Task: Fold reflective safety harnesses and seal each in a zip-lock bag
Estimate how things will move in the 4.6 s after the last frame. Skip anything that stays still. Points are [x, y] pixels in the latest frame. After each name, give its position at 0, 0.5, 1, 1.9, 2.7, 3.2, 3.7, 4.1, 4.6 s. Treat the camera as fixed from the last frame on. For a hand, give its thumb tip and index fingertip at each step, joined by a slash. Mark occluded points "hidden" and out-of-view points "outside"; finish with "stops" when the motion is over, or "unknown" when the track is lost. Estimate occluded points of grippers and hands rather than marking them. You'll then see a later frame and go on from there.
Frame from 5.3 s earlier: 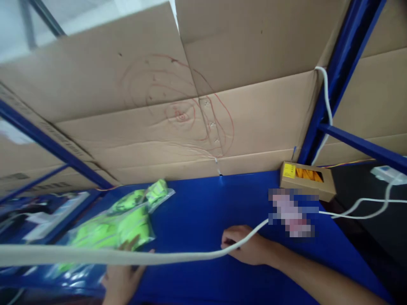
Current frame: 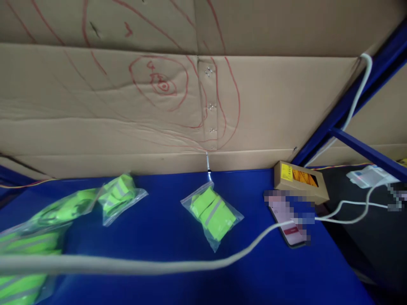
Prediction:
neon reflective harness: [118, 194] [118, 194] [125, 186] [166, 188] [207, 209] [207, 215] [205, 217] [205, 221] [191, 244]
clear zip-lock bag: [122, 198] [122, 198] [129, 190] [166, 191] [207, 211] [205, 217] [203, 219] [203, 224] [197, 245]

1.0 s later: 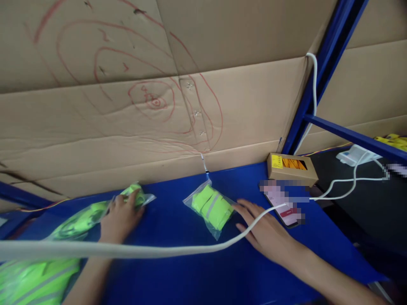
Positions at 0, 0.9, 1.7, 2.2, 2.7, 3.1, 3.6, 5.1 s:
neon reflective harness: [134, 194] [169, 190] [207, 203] [207, 209] [205, 211] [205, 215] [194, 236] [204, 219]
clear zip-lock bag: [137, 197] [169, 192] [207, 206] [205, 212] [202, 215] [202, 219] [198, 239] [203, 223]
left hand: [145, 200]/[137, 190] [172, 208]/[158, 193] [204, 231]/[209, 228] [203, 236]/[207, 236] [202, 243]/[208, 239] [199, 241]/[201, 247] [205, 263]/[205, 274] [185, 222]/[179, 212]
right hand: [241, 227]/[233, 210] [174, 213]/[178, 188] [228, 219]/[219, 212] [217, 240]/[212, 236] [216, 240]/[216, 240] [213, 252]/[210, 247] [219, 264]/[215, 260] [223, 227]/[218, 205]

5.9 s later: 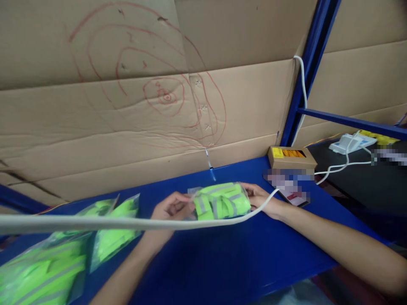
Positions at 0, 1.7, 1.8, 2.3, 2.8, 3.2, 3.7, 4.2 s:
neon reflective harness: [221, 202] [237, 176] stops
clear zip-lock bag: [218, 202] [143, 198] stops
neon reflective harness: [116, 230] hidden [181, 219] [207, 222] [203, 223] [201, 223] [204, 217] [204, 219]
clear zip-lock bag: [116, 232] hidden [182, 217] [210, 220] [207, 224] [205, 225] [209, 216] [209, 217]
right hand: [240, 206]/[230, 193] [233, 217]/[225, 214] [232, 206]/[227, 211] [231, 219]/[234, 220] [222, 237]/[228, 238] [224, 240]/[227, 242] [232, 236]/[233, 235] unknown

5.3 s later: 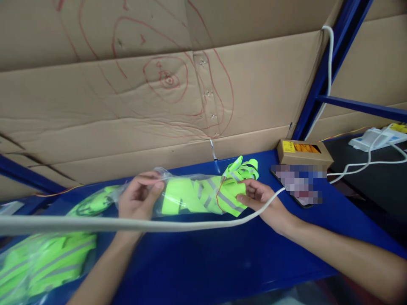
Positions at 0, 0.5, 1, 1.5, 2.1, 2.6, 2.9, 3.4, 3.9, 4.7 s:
neon reflective harness: [207, 196] [232, 188] [227, 192] stops
clear zip-lock bag: [189, 194] [117, 166] [146, 178] [139, 177] [148, 187] stops
neon reflective harness: [93, 203] [93, 203] [93, 203] [93, 203] [49, 177] [210, 223] [212, 223] [209, 223] [209, 222] [213, 227]
clear zip-lock bag: [92, 203] [92, 203] [92, 203] [92, 203] [52, 176] [214, 239] [215, 232] [212, 234] [210, 229] [212, 231]
left hand: [162, 184]/[155, 185] [93, 167]/[86, 179] [147, 181]/[147, 173] [135, 176]/[131, 174] [64, 180]/[46, 183] [226, 261]/[228, 239] [229, 272]/[227, 232] [225, 247]/[217, 253] [206, 224]/[200, 238] [199, 233]/[194, 212]
right hand: [235, 196]/[237, 189] [246, 187]/[248, 187] [249, 193]/[239, 187] [242, 211]/[233, 208] [243, 216]/[232, 218] [226, 238]/[230, 243] [230, 234]/[231, 240] [225, 244]/[231, 250] [226, 238]/[240, 252] [223, 240]/[229, 238]

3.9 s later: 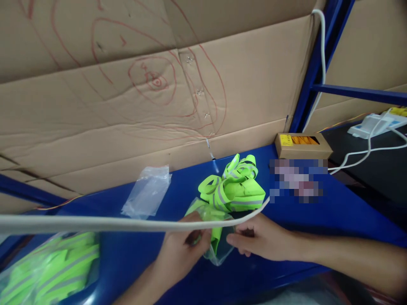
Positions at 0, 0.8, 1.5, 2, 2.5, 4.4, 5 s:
neon reflective harness: [209, 225] [213, 230] [216, 205] [220, 200] [220, 191] stops
clear zip-lock bag: [211, 230] [213, 233] [146, 197] [172, 182] [150, 187] [116, 204] [116, 204]
neon reflective harness: [64, 264] [64, 264] [64, 264] [64, 264] [64, 264] [205, 220] [200, 221]
clear zip-lock bag: [65, 265] [65, 265] [65, 265] [65, 265] [65, 265] [208, 225] [204, 221]
left hand: [206, 227]/[200, 242] [200, 236]/[194, 214] [115, 189]/[97, 198] [149, 191]/[141, 194] [130, 192]/[136, 190] [214, 233]/[243, 219] [237, 234]/[232, 225]
right hand: [228, 239]/[242, 252] [224, 242]/[231, 238] [237, 203]/[239, 200] [244, 189]/[237, 193] [238, 254]/[226, 241] [231, 218]/[233, 221] [231, 219]/[237, 220]

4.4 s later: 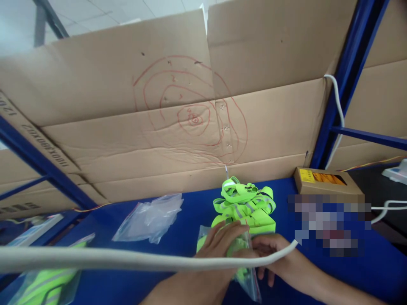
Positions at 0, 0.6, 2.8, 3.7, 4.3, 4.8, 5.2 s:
neon reflective harness: [226, 252] [216, 253] [240, 229] [243, 197] [242, 204] stops
clear zip-lock bag: [230, 258] [223, 254] [232, 236] [161, 187] [167, 193] [143, 211] [134, 216]
neon reflective harness in zip-lock bag: [51, 278] [51, 278] [51, 278] [51, 278] [51, 278] [51, 278] outside
left hand: [228, 272]/[261, 261] [252, 280]/[247, 267] [198, 244]/[201, 242] [135, 188]/[132, 196] [183, 203]/[178, 191] [149, 198]/[139, 191] [91, 232]/[75, 234]
right hand: [248, 256]/[249, 261] [247, 258]/[253, 261] [272, 222]/[282, 236] [278, 198]/[281, 207] [259, 293]/[247, 285] [259, 288]/[247, 286] [266, 296]/[252, 299]

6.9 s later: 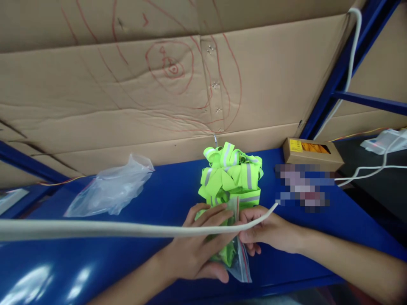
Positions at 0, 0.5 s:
neon reflective harness in zip-lock bag: [224, 237] [225, 270]
left hand: [227, 283]/[241, 227] [229, 251]/[235, 251]
right hand: [239, 240]/[242, 236] [237, 256]/[245, 252]

